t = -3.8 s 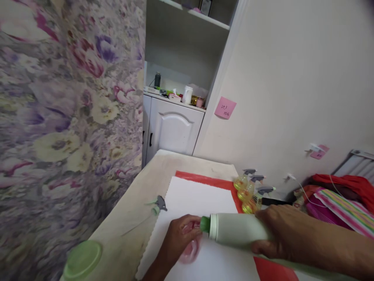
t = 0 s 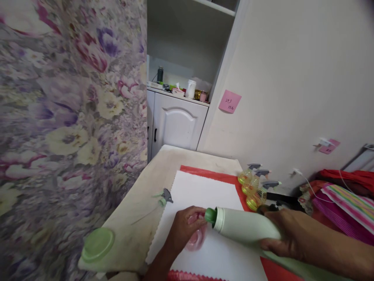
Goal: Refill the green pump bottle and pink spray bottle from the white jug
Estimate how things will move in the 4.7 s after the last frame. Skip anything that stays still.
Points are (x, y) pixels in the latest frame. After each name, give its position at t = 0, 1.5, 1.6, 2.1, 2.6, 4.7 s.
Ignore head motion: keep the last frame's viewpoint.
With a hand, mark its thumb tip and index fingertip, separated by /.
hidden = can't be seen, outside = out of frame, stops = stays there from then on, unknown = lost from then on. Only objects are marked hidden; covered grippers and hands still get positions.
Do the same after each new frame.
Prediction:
pink translucent spray bottle: (195, 237) (196, 223) (197, 222) (209, 239) (208, 238) (203, 237)
grey and green trigger spray head with tube: (166, 197) (166, 197) (166, 197) (166, 197) (166, 197) (217, 191)
left hand: (206, 221)/(209, 214) (203, 225)/(205, 215) (203, 225)/(206, 215) (214, 227)/(218, 218) (199, 210)/(201, 208) (227, 202)/(212, 188)

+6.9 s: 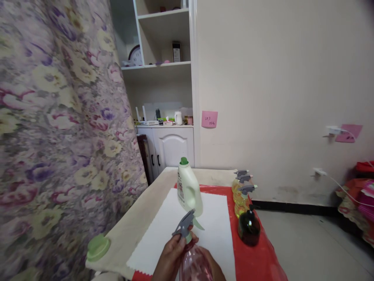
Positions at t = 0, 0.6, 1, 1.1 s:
right hand: outside/(193, 249) (195, 279)/(200, 245) unknown

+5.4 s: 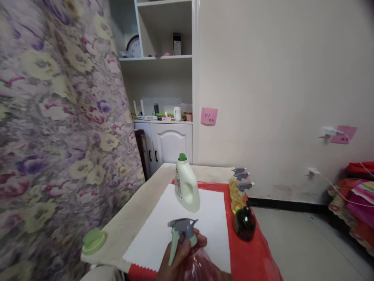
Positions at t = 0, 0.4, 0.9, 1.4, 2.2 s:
grey and green trigger spray head with tube: (183, 229) (184, 223) (188, 223) (188, 222) (182, 227)
left hand: (190, 238)/(196, 231) (187, 233)/(192, 229) (189, 238)/(201, 232) (187, 240)/(186, 231) (189, 236)/(192, 232)

